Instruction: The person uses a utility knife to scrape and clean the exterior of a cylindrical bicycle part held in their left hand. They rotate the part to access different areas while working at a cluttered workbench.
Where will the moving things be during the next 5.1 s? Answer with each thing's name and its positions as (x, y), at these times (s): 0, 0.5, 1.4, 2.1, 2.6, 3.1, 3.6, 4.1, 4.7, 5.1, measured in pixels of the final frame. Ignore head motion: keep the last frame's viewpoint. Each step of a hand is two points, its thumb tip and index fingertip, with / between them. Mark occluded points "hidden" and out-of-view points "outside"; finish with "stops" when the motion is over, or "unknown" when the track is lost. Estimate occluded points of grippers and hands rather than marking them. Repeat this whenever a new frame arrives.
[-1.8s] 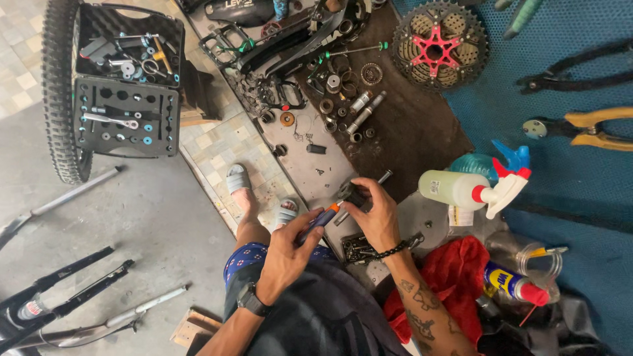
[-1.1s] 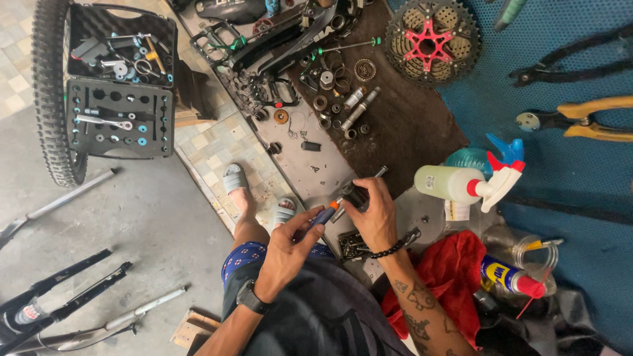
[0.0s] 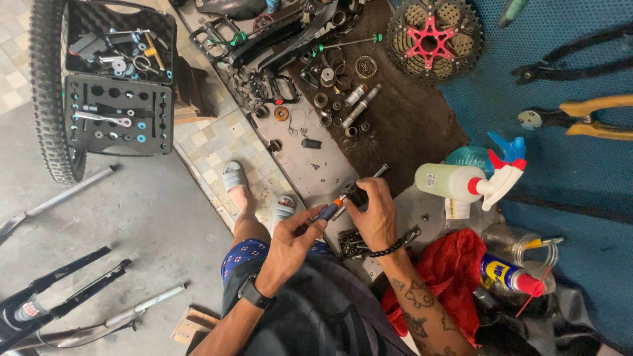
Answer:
blue and orange utility knife: (319, 218) (320, 217) (318, 218) (305, 229) (305, 230) (306, 230) (305, 231) (310, 230) (355, 210) (348, 225)
black cylindrical freehub body: (355, 194) (354, 194) (353, 196) (337, 213) (338, 214) (337, 215) (334, 214) (354, 205) (385, 205) (382, 220)
left hand: (321, 223)/(324, 210) (324, 224)/(321, 209) (326, 228)/(322, 219) (311, 240)/(304, 226) (311, 241)/(303, 227) (311, 241)/(307, 228) (309, 239)/(302, 222) (312, 241)/(306, 225) (347, 222)/(342, 209) (380, 243)/(375, 199)
right hand: (346, 200)/(360, 183) (346, 200)/(359, 183) (344, 203)/(358, 184) (327, 216)/(333, 199) (327, 217)/(334, 202) (326, 219)/(332, 203) (327, 219)/(331, 203) (342, 209)/(360, 189) (401, 211)/(394, 191) (402, 215)/(382, 199)

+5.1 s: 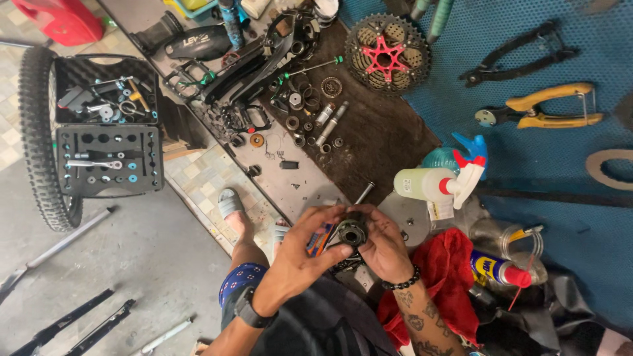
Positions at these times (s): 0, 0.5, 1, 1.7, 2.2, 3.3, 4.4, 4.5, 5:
black cylindrical freehub body: (352, 229) (338, 229) (334, 228) (329, 226) (329, 226) (327, 227) (319, 223) (297, 217) (244, 220)
left hand: (348, 251)/(341, 210) (335, 244)/(334, 217) (329, 242)/(326, 214) (328, 248)/(321, 206) (326, 248)/(321, 205) (325, 248)/(321, 208) (315, 244)/(310, 209) (300, 237)/(289, 203) (246, 238)/(229, 212)
right hand: (372, 222)/(353, 209) (354, 224)/(350, 213) (357, 226)/(357, 211) (348, 243)/(351, 232) (349, 242)/(353, 232) (349, 240)/(353, 231) (350, 235)/(353, 228) (351, 225)/(354, 217) (306, 198)/(310, 194)

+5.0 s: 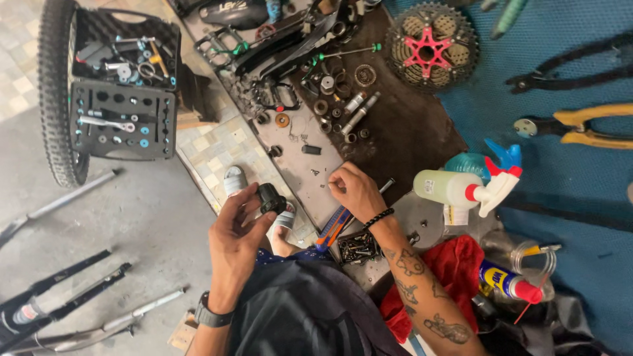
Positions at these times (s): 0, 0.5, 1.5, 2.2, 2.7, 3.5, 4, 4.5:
blue and orange utility knife: (334, 226) (334, 226) (334, 226) (334, 226) (334, 226) (353, 213) (348, 230) (353, 258)
black cylindrical freehub body: (271, 199) (300, 204) (331, 214) (330, 215) (335, 215) (393, 209) (398, 227) (395, 230)
left hand: (271, 217)/(255, 188) (294, 222)/(289, 192) (326, 236)/(323, 193) (324, 238)/(323, 195) (329, 238)/(327, 195) (355, 229)/(352, 199) (341, 241)/(346, 212) (344, 272)/(353, 237)
right hand: (330, 184)/(334, 181) (338, 198)/(337, 188) (352, 237)/(357, 230) (353, 236)/(357, 227) (353, 239)/(359, 229) (411, 214)/(405, 204) (392, 249)/(407, 230) (388, 257)/(399, 234)

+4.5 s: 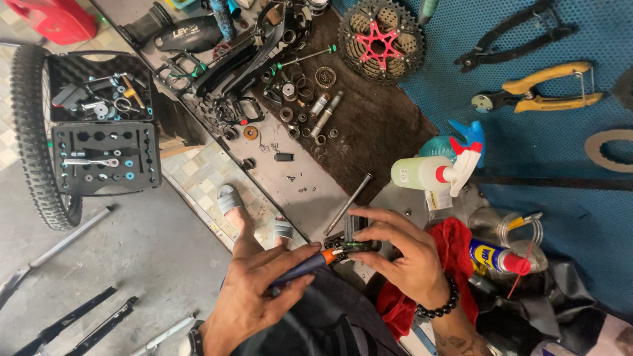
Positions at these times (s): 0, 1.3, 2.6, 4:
blue and orange utility knife: (302, 268) (304, 263) (289, 214) (300, 207)
black cylindrical freehub body: (356, 232) (351, 233) (343, 194) (335, 213)
left hand: (307, 282)/(311, 247) (300, 278)/(312, 242) (299, 221)/(297, 207) (314, 213)/(312, 211)
right hand: (354, 260)/(359, 236) (348, 258)/(350, 236) (336, 207)/(342, 193) (336, 227)/(340, 201)

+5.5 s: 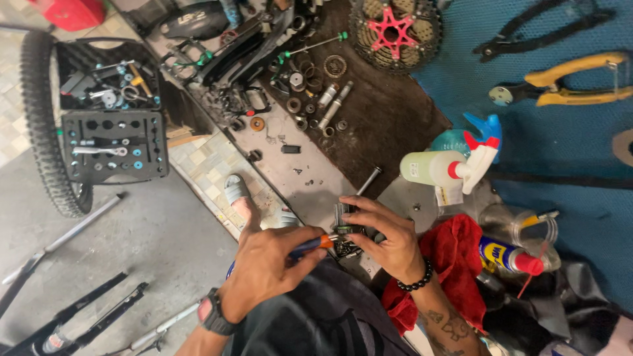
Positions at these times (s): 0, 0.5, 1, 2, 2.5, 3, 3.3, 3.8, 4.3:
blue and orange utility knife: (303, 248) (305, 246) (302, 240) (288, 212) (311, 238) (312, 248) (301, 245) (290, 244) (283, 245)
black cylindrical freehub body: (346, 220) (351, 221) (347, 221) (364, 192) (345, 216) (346, 226) (348, 226) (349, 223) (355, 224)
left hand: (319, 256)/(319, 236) (317, 251)/(317, 231) (314, 248)/(315, 229) (311, 211)/(294, 198) (338, 230)/(337, 223) (340, 242)/(337, 243) (322, 246)/(318, 229) (322, 252)/(323, 229) (314, 255)/(326, 229)
right hand: (348, 237)/(347, 217) (350, 242)/(351, 219) (347, 241)/(346, 219) (357, 203)/(366, 182) (347, 230)/(351, 202) (348, 234)/(347, 206) (354, 244)/(354, 211) (353, 245)/(349, 213) (353, 247)/(351, 218)

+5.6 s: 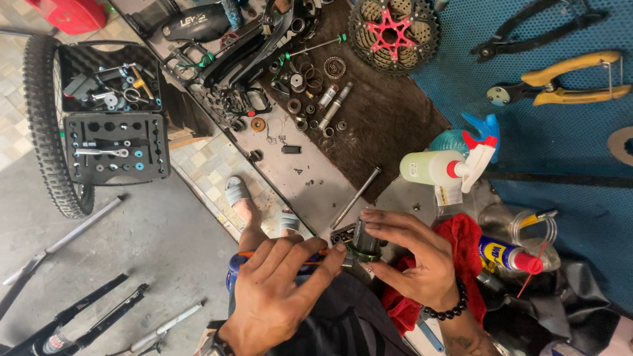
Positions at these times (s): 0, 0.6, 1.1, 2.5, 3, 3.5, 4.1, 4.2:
blue and orange utility knife: (289, 260) (289, 249) (292, 244) (306, 242) (303, 242) (305, 250) (317, 252) (319, 252)
black cylindrical freehub body: (366, 240) (356, 238) (354, 237) (354, 229) (351, 231) (359, 222) (365, 228) (365, 228)
left hand: (329, 274)/(338, 247) (334, 263)/(329, 244) (338, 265)/(325, 250) (341, 229)/(344, 213) (338, 228)/(343, 216) (313, 213)/(327, 204) (338, 255)/(328, 237) (340, 256)/(329, 237)
right hand: (364, 263)/(369, 229) (356, 260)/(357, 222) (354, 255)/(356, 219) (373, 233)/(359, 212) (368, 236)/(357, 211) (357, 240)/(360, 214) (357, 240)/(371, 219) (356, 242)/(370, 218)

